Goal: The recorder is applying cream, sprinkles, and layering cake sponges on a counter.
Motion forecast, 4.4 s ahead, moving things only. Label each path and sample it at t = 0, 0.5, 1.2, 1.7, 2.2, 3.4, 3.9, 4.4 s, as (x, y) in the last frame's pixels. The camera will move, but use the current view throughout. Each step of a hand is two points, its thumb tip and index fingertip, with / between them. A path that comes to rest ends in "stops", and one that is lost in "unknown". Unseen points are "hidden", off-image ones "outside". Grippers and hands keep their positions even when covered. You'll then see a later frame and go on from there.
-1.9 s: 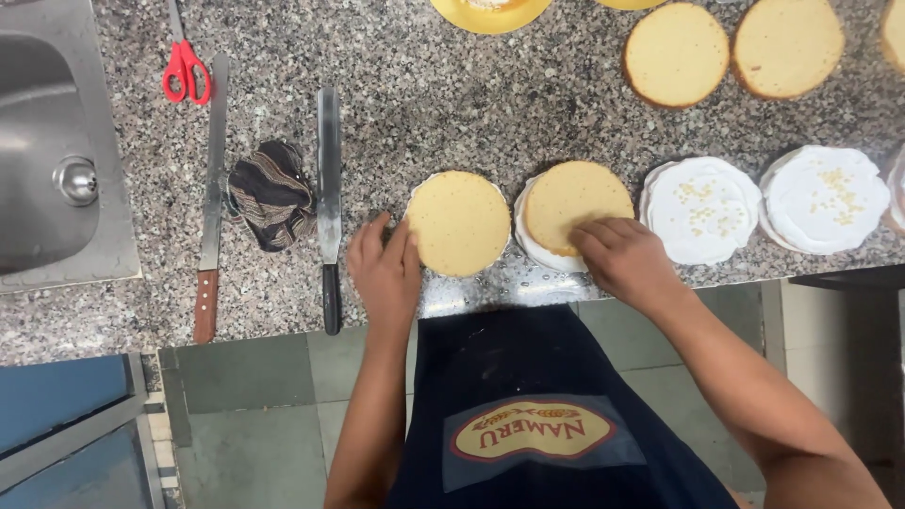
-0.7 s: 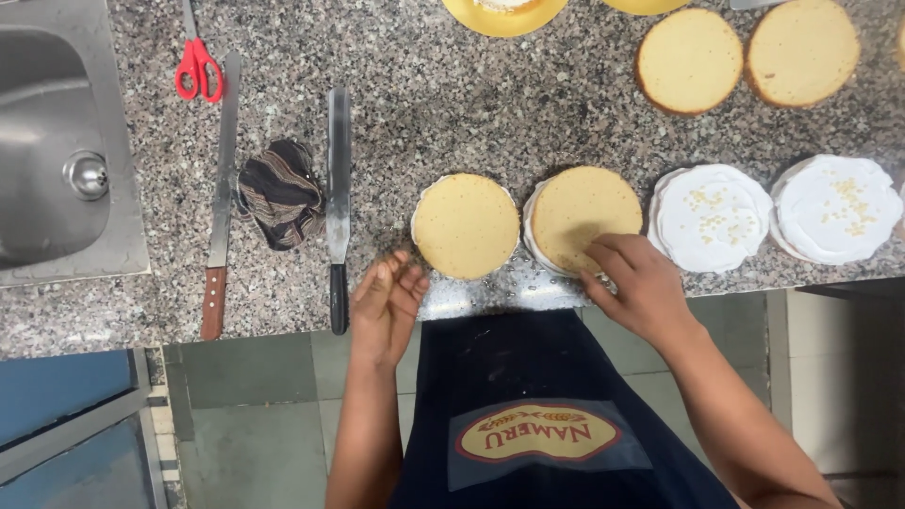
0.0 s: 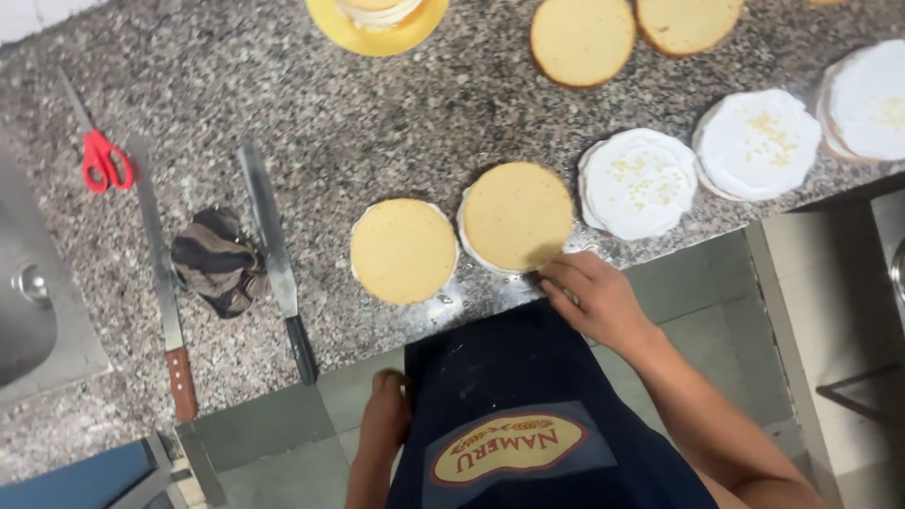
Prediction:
round sponge layer: (581, 38) (581, 38) (581, 38) (581, 38) (581, 38) (500, 22) (504, 31) (533, 78)
left hand: (408, 395)/(403, 383) (501, 250)/(487, 210) (510, 229)/(494, 186) (501, 222)/(471, 181) (512, 224)/(488, 179) unknown
right hand: (547, 285)/(546, 270) (565, 313)/(562, 300) (589, 309)/(586, 298) (590, 312)/(588, 302) (573, 327)/(573, 318) (482, 19)/outside (506, 22)/outside (551, 70)/(524, 49)

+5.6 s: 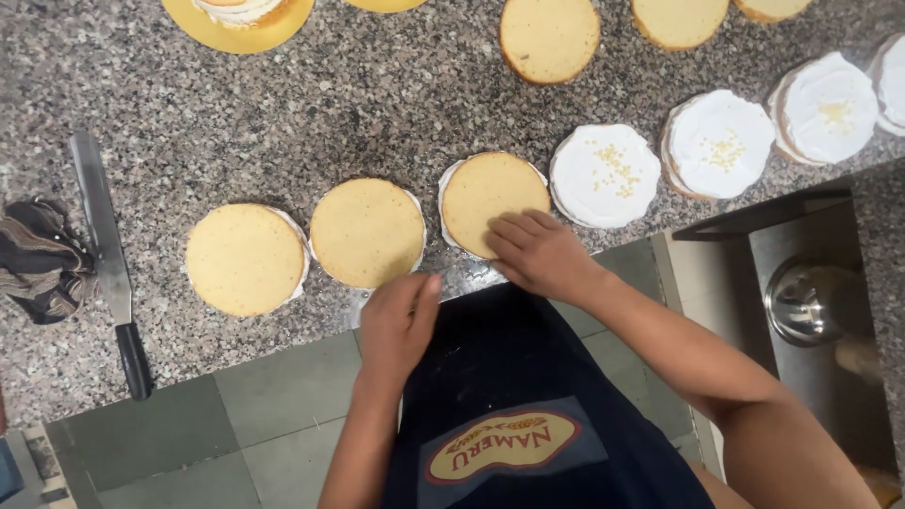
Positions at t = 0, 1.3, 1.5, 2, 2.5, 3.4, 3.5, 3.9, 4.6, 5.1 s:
left hand: (435, 280)/(429, 281) (549, 208)/(533, 168) (549, 207)/(531, 168) (546, 210)/(528, 171) (549, 206)/(524, 162) (588, 131)/(569, 85) (627, 95)/(612, 44) (812, 26)/outside outside outside
right hand: (497, 264)/(489, 236) (550, 326)/(546, 314) (550, 324)/(546, 311) (552, 323)/(550, 312) (555, 325)/(552, 313) (797, 128)/(774, 126) (897, 54)/(872, 55) outside outside outside

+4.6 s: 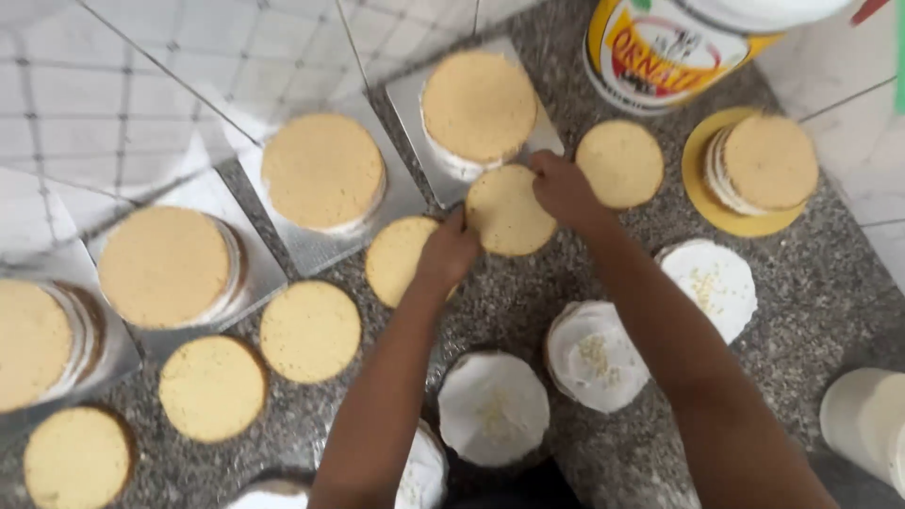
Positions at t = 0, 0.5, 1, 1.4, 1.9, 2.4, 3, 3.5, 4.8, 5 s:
round sponge layer: (511, 209) (491, 265) stops
layered cream cake on square silver board: (478, 113) (468, 114) (494, 123) (577, 233) outside outside outside outside (542, 197) (511, 151)
left hand: (469, 229)/(465, 213) (457, 202)/(421, 197) (482, 194)/(477, 207) (518, 404)/(527, 384) outside outside outside outside outside outside
right hand: (539, 174)/(535, 161) (542, 139)/(546, 134) (580, 133)/(558, 135) (645, 235)/(624, 199) outside/(596, 479) outside outside/(668, 487) (727, 486)/(670, 433) (640, 218)/(609, 193) (601, 171)/(569, 149)

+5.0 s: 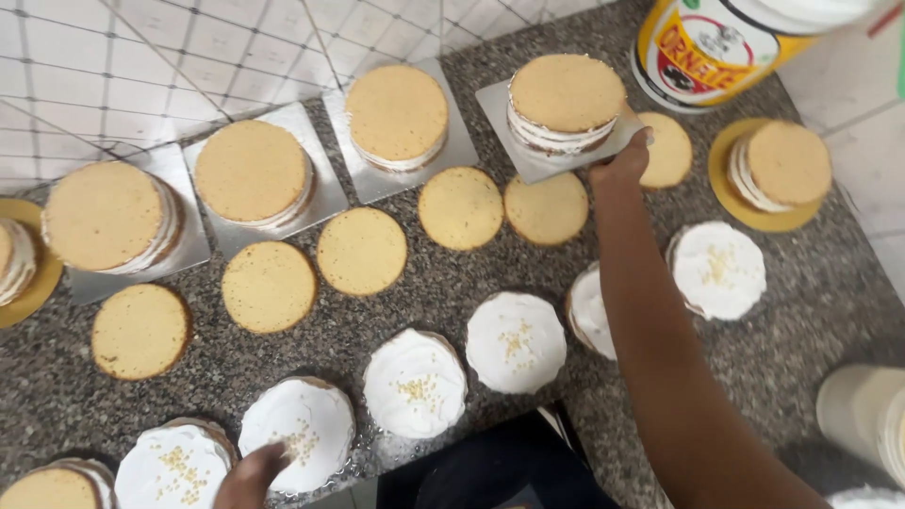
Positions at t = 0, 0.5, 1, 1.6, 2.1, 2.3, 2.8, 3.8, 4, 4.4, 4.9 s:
round sponge layer: (461, 208) (461, 208) (461, 208) (455, 227) (468, 281) (481, 296) (496, 329) (519, 346) stops
layered cream cake on square silver board: (564, 107) (545, 83) (526, 117) stops
right hand: (650, 128)/(622, 107) (627, 99)/(586, 92) (484, 182)/(482, 171) (457, 221)/(458, 196) (478, 284)/(467, 266) (489, 302)/(484, 296) (507, 361)/(491, 351) (594, 411)/(595, 400) (612, 419)/(610, 412) stops

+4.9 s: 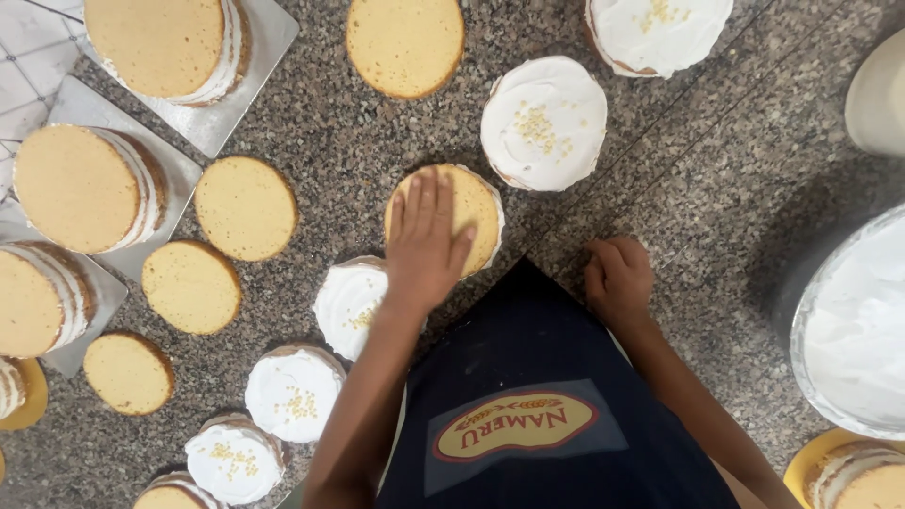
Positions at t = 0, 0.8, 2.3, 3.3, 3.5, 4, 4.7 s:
round sponge layer: (404, 38) (404, 38) (539, 79) (579, 137) stops
left hand: (470, 222)/(440, 174) (491, 240)/(481, 191) (431, 252)/(396, 201) (593, 167)/(580, 109) (596, 162)/(580, 110) (611, 155)/(588, 110) (617, 161)/(600, 120)
right hand: (597, 256)/(589, 247) (597, 257)/(591, 245) (570, 100)/(561, 99) (625, 247)/(627, 229) stops

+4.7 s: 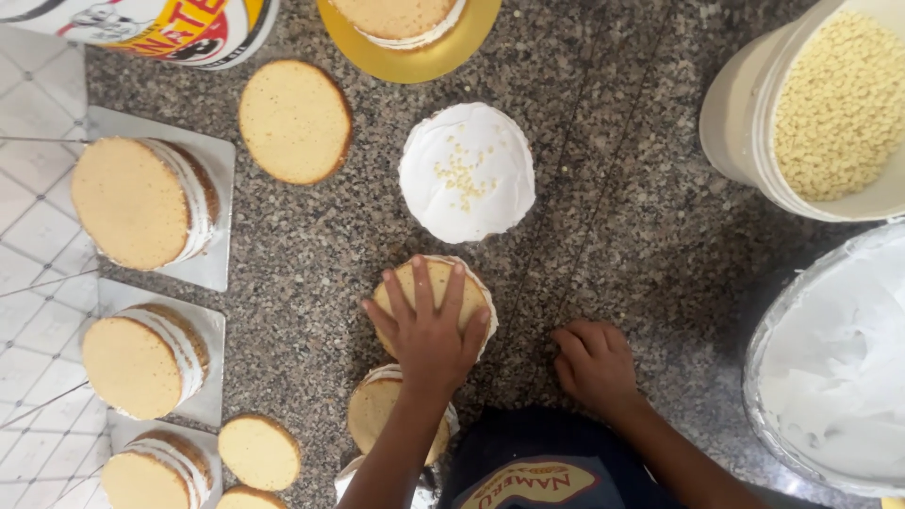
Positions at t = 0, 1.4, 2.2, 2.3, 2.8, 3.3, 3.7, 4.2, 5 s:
round sponge layer: (294, 120) (447, 91) (468, 157) stops
left hand: (482, 307)/(455, 268) (430, 131)/(438, 104) (534, 182)/(510, 108) (535, 181)/(511, 107) (519, 185)/(495, 103) (519, 194)/(510, 111) (513, 213)/(515, 142) (511, 206)/(515, 141) (547, 169)/(524, 95)
right hand: (563, 349)/(555, 334) (555, 337)/(550, 319) (554, 336)/(552, 320) (555, 338)/(553, 321) (550, 332)/(549, 318) (556, 335)/(555, 318) (551, 341)/(546, 325) (553, 339)/(548, 324) (560, 338)/(555, 323)

